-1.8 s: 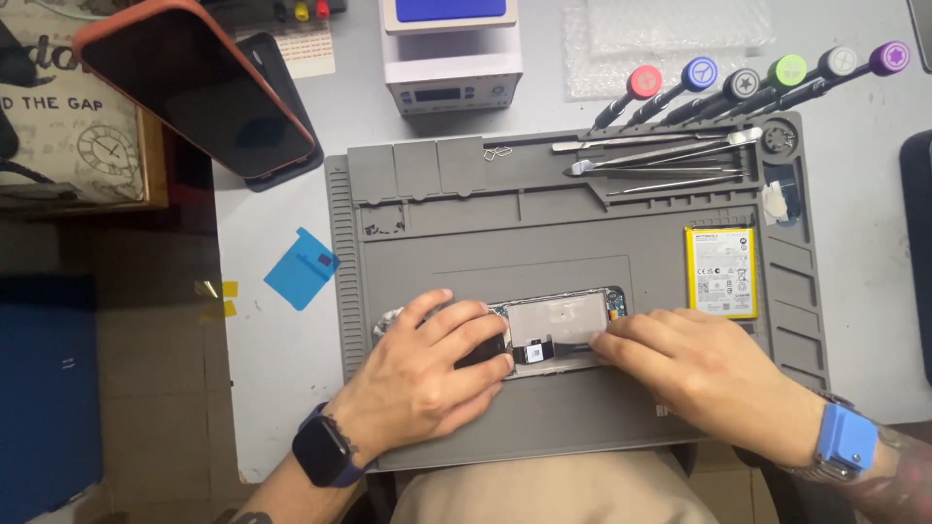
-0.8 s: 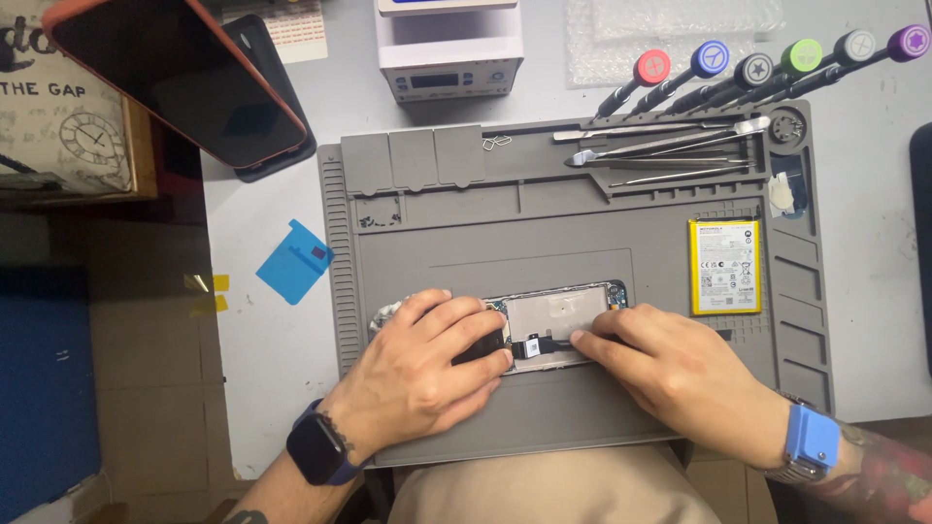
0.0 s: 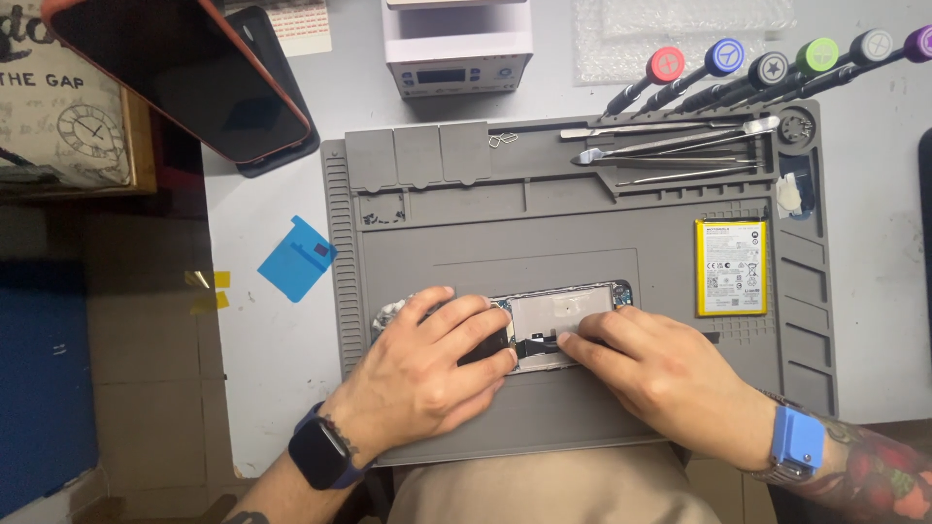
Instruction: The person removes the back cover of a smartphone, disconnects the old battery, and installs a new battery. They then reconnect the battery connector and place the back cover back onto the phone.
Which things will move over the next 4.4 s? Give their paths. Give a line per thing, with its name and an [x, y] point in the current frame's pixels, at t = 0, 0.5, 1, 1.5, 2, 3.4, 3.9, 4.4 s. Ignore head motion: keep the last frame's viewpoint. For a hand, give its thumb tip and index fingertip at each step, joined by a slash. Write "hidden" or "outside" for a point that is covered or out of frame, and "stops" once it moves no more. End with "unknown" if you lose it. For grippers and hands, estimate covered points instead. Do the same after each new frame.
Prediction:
black flat pry tool: [550, 346] [544, 347] [544, 347] [590, 344] [621, 343] hidden hidden hidden
left hand: [499, 370]/[506, 361] [499, 370]/[506, 359] [501, 369]/[508, 360] [502, 368]/[505, 360] [505, 370]/[510, 355] [508, 373]/[514, 344] [505, 372]/[509, 352] [509, 374]/[504, 347]
right hand: [597, 355]/[562, 339] [588, 360]/[556, 341] [586, 363]/[557, 342] [608, 355]/[605, 335] [642, 356]/[646, 333] unknown

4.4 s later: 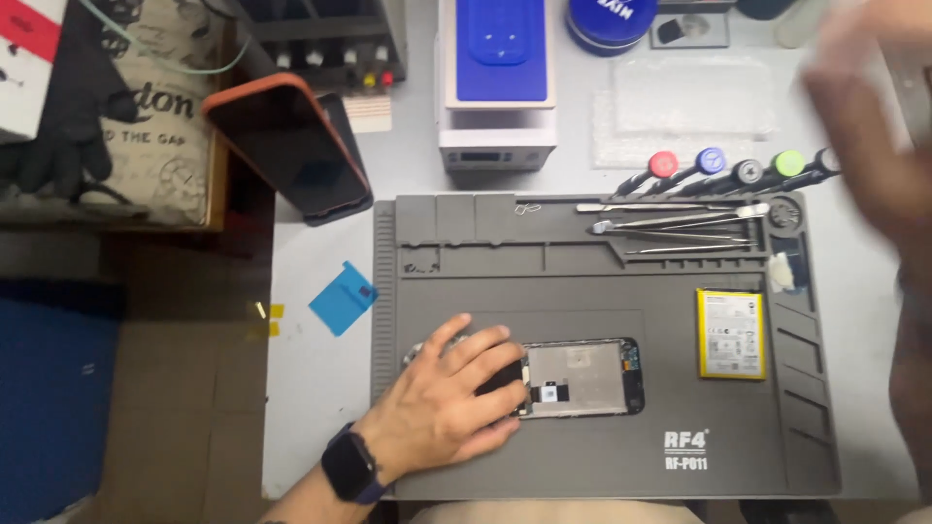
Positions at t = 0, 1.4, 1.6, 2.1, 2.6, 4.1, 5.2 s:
yellow-edged phone battery: [731, 333] [731, 333] [731, 333] [739, 340] [619, 327] [717, 401] hidden
left hand: [518, 416]/[514, 390] [520, 419]/[514, 381] [520, 417]/[519, 372] [534, 421]/[534, 364] [618, 364]/[611, 363] [584, 361]/[575, 391] [559, 425]/[557, 351]

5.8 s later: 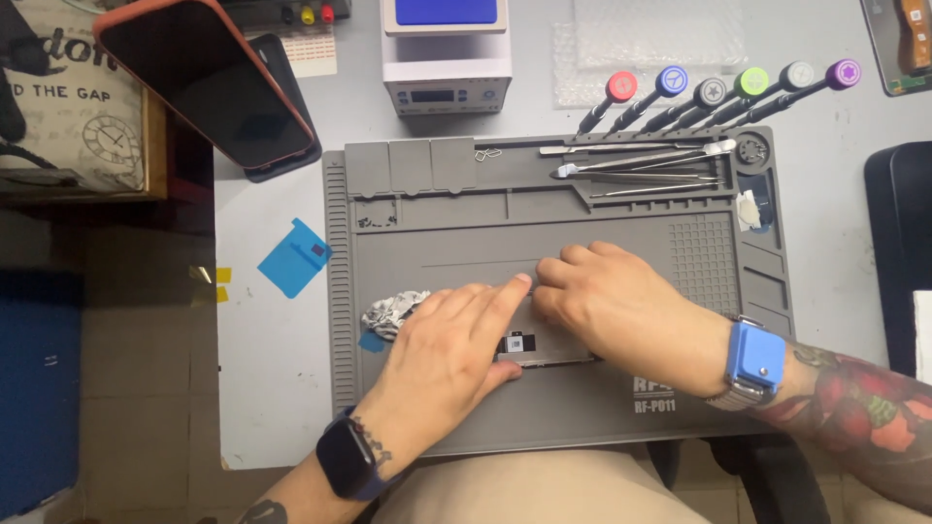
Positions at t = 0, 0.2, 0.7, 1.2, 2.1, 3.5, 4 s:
metal tweezers: [651, 178] [651, 178] [651, 178] [651, 178] [651, 178] [630, 174] [625, 168]
right hand: [558, 305]/[562, 317] [564, 305]/[567, 320] [564, 304]/[567, 313] [553, 316]/[569, 312] [611, 311]/[627, 317] [634, 173]/[639, 170] [637, 164]/[645, 163]

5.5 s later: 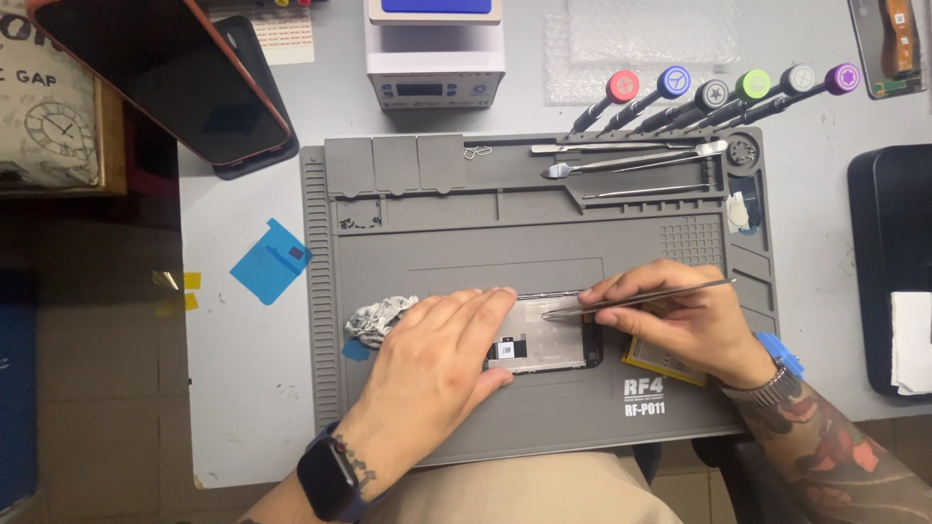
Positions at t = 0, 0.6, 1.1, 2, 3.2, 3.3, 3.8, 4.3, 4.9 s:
yellow-edged phone battery: [664, 354] [664, 354] [664, 354] [664, 354] [682, 337] [672, 327] [652, 365] [657, 326] [667, 341]
metal tweezers: [641, 298] [629, 299] [651, 357] [647, 161] stops
left hand: [507, 378]/[509, 299] [507, 379]/[508, 298] [543, 392]/[527, 346] [275, 344]/[265, 350] [641, 454]/[623, 324] [634, 478]/[608, 364] [551, 331]/[546, 334] [292, 321]/[275, 330] [499, 310]/[484, 302]
right hand: [605, 323]/[609, 299] [602, 316]/[611, 305] [606, 382]/[624, 352] [663, 172]/[680, 160] [711, 318]/[623, 282] [701, 313]/[626, 278] [693, 348]/[601, 308] [687, 378]/[694, 308] [693, 393]/[691, 330]

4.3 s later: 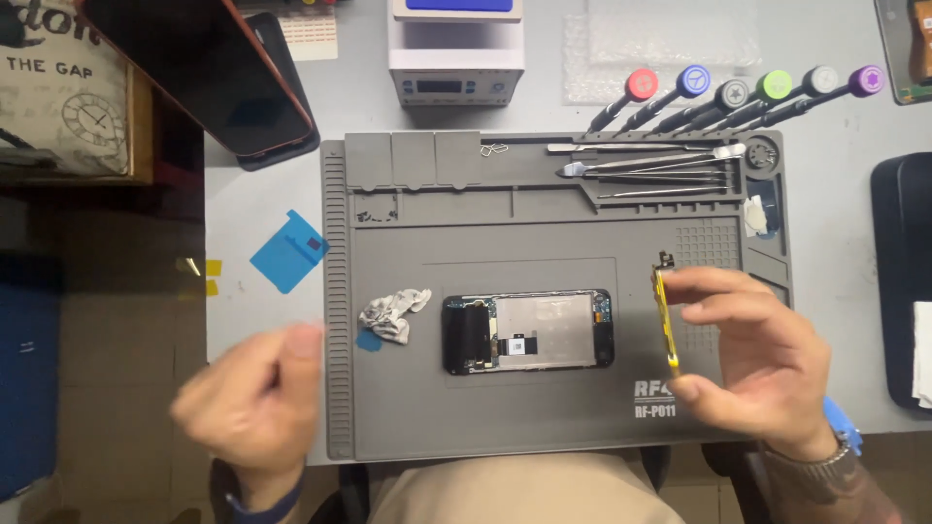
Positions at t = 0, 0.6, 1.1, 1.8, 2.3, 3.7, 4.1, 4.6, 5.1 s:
yellow-edged phone battery: [666, 323] [675, 339] [679, 323] [707, 325] [710, 333] [528, 339] [524, 336] [548, 324] [550, 326]
left hand: [308, 315]/[291, 323] [509, 311]/[495, 303] [497, 303]/[484, 277] [525, 375]/[498, 313] [523, 384]/[493, 321] [475, 378]/[468, 306] [475, 378]/[468, 305] [550, 404]/[547, 357] [575, 406]/[561, 336]
right hand: [697, 382]/[705, 312] [702, 397]/[702, 335] [687, 383]/[693, 325] [701, 390]/[710, 332] [703, 395]/[712, 336] [542, 367]/[535, 339] [540, 368]/[534, 336] [595, 380]/[593, 328] [586, 390]/[585, 343]

